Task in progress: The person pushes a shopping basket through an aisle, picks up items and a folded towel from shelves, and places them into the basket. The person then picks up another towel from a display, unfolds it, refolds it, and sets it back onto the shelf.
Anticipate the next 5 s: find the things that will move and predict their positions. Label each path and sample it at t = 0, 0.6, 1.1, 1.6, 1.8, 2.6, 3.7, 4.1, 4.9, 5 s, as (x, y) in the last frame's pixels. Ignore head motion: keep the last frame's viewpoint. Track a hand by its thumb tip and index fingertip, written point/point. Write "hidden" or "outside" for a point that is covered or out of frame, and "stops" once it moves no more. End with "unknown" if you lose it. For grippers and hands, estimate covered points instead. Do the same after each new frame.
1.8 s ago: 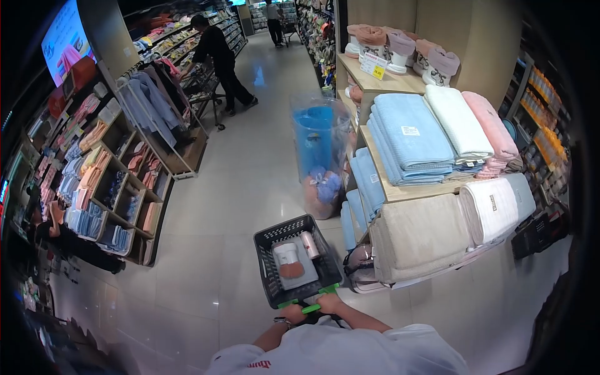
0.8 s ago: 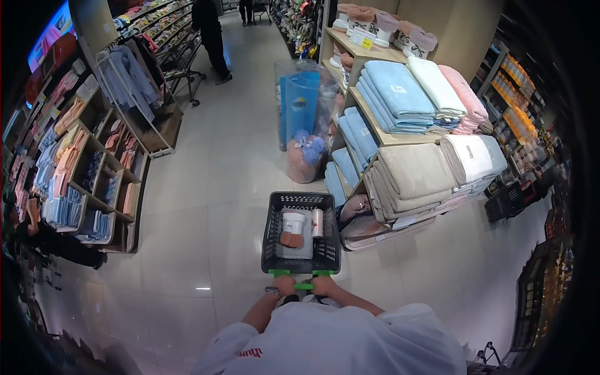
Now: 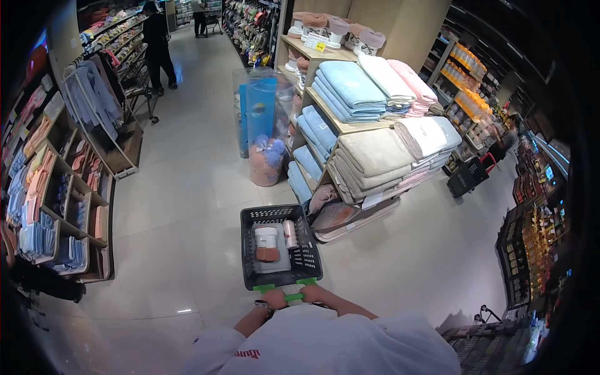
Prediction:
black shopping basket with green handle: (279, 247) (292, 267) (303, 279) (302, 286) (305, 292) (310, 297) (393, 266) (421, 249) (443, 223) (444, 220)
left hand: (285, 303)/(281, 301) (309, 316)/(302, 313) (317, 326)/(311, 325) (312, 333)/(306, 330) (304, 340)/(300, 337) (284, 338)/(281, 333) (360, 268)/(361, 265) (398, 253)/(400, 249) (431, 234)/(429, 234) (434, 232)/(433, 233)
right hand: (304, 300)/(304, 298) (325, 307)/(323, 304) (332, 318)/(330, 315) (329, 326)/(329, 322) (317, 339)/(320, 334) (298, 346)/(301, 343) (361, 288)/(362, 286) (399, 265)/(400, 263) (433, 244)/(435, 242) (436, 243)/(438, 241)

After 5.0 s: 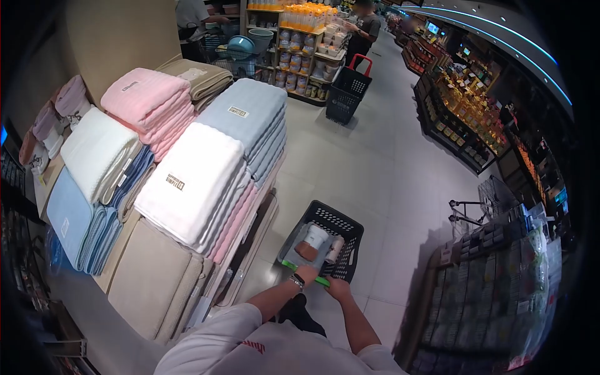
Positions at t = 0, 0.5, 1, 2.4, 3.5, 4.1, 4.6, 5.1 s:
black shopping basket with green handle: (322, 244) (328, 207) (319, 191) (309, 166) stops
folded pink towel with label: (143, 94) (143, 94) (143, 94) (142, 94) (226, 129) (222, 141) (231, 132) (218, 159)
left hand: (313, 276)/(312, 275) (330, 248)/(331, 245) (268, 150)/(270, 142) (137, 116)/(122, 118) (182, 136)/(179, 134) (177, 156)/(170, 153) (173, 158)/(169, 155) (173, 173)/(171, 168)
right hand: (325, 288)/(327, 280) (347, 251)/(346, 244) (347, 227)/(346, 219) (168, 79)/(169, 84) (258, 128)/(262, 116) (268, 122)/(268, 123) (284, 103)/(290, 91) (259, 131)/(257, 133)

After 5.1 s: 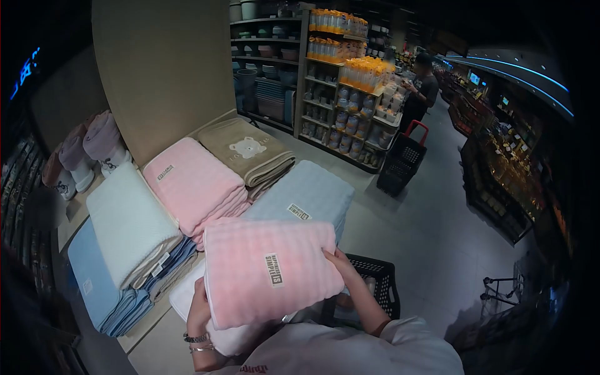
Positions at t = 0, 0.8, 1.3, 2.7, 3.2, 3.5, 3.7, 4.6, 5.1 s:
folded pink towel with label: (272, 269) (280, 272) (314, 250) (271, 264) (289, 271) (314, 303) (328, 321) (360, 314) (355, 287)
left hand: (221, 291)/(217, 280) (204, 274)/(208, 263) (243, 295)/(216, 269) (204, 289)/(190, 268) (244, 290)/(221, 253) (307, 289)/(299, 255) (351, 312)/(359, 284) (387, 317)/(384, 297) (311, 347)/(309, 345)
right hand: (323, 250)/(320, 246) (332, 254)/(337, 242) (377, 246)/(391, 232) (320, 239)/(315, 238) (368, 256)/(364, 245) (380, 297)/(375, 291) (390, 316)/(385, 311) (439, 310)/(435, 302) (415, 341)/(411, 343)

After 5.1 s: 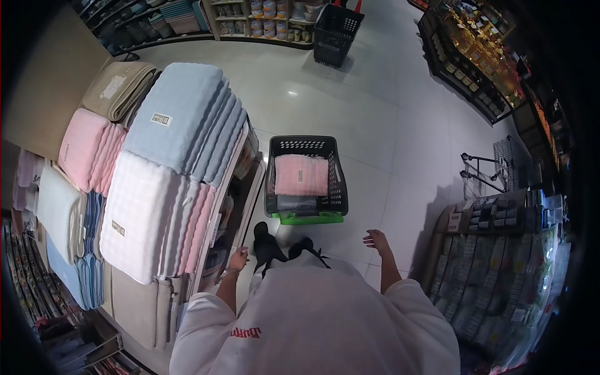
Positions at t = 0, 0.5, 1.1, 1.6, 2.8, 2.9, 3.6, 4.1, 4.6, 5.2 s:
white textured towel with cream trim: hidden hidden (78, 229) (78, 229) (78, 229) (78, 229) (78, 229) (78, 229) (73, 223) (66, 215)
left hand: (247, 252)/(247, 249) (238, 254)/(240, 250) (119, 265)/(107, 262) (128, 268)/(126, 266) (111, 228)/(99, 223) (112, 227)/(100, 222) (114, 228)/(103, 222) (112, 226)/(102, 220) (74, 197)/(55, 189) (58, 214)/(49, 211)
right hand: (367, 232)/(365, 234) (330, 247)/(329, 244) (191, 229)/(185, 226) (158, 186)/(164, 166) (117, 197)/(108, 189) (118, 197)/(108, 189) (119, 195)/(109, 186) stops

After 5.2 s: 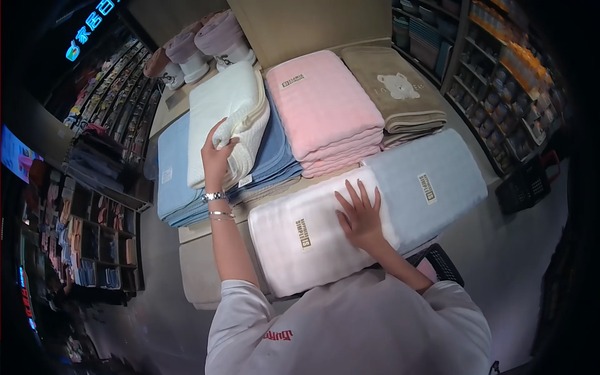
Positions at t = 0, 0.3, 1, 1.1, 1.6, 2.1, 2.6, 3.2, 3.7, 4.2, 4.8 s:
folded pink towel with label: (322, 101) (322, 101) (322, 101) (321, 94) (324, 86) (318, 96) stops
white textured towel with cream trim: (226, 122) (219, 123) (222, 120) (221, 119) (221, 120) (225, 122) (222, 124) (172, 137) (200, 190) (178, 234) (183, 242)
white textured towel with cream trim: (246, 150) (235, 146) (243, 143) (242, 142) (243, 141) (271, 148) (271, 148) (271, 148) (269, 193) (233, 171) (253, 157)
left hand: (237, 139)/(226, 123) (213, 144)/(206, 138) (221, 148)/(214, 140) (221, 148)/(213, 140) (220, 149)/(213, 141) (235, 153)/(225, 136) (250, 163)/(244, 138) (187, 218)/(158, 213) (199, 255)/(181, 252) (169, 284)/(172, 280) (179, 294)/(181, 285)
right hand: (342, 214)/(340, 194) (342, 215)/(341, 195) (317, 139)/(315, 111) (324, 125)/(326, 107) (354, 96)/(350, 92) (319, 141)/(321, 113) (318, 152)/(314, 118) (294, 155)/(278, 150) (262, 183)/(260, 168) (266, 169)/(267, 147) (227, 126)/(238, 111)

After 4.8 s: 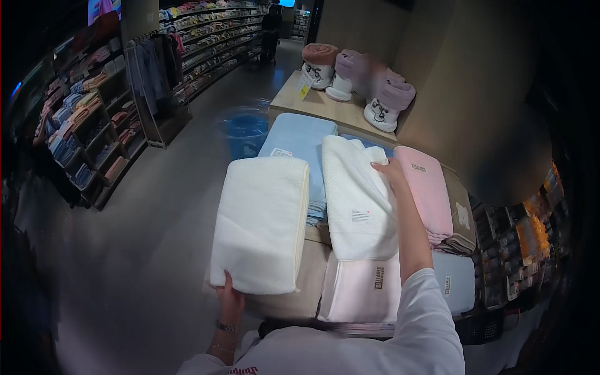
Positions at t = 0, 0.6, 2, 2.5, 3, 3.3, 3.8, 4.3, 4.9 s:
white textured towel with cream trim: (262, 224) (263, 268) stops
white textured towel with cream trim: (360, 199) (360, 196) (305, 277) (363, 285) (450, 296) (439, 295) (444, 296) (414, 293) (402, 290)
left hand: (226, 274)/(228, 264) (215, 307)/(209, 302) (258, 277)/(267, 274) (312, 306)/(315, 288) (410, 355)/(416, 350) (417, 343)/(421, 338) (419, 336)/(426, 318) (357, 292)/(350, 277) (366, 269)/(361, 256)
right hand: (372, 166)/(379, 160) (373, 156)/(372, 150) (347, 278)/(369, 269) (415, 301)/(430, 290) (480, 272)/(488, 261) (458, 294)/(463, 287) (455, 312)/(455, 307) (390, 318)/(390, 310) (393, 319)/(411, 300)

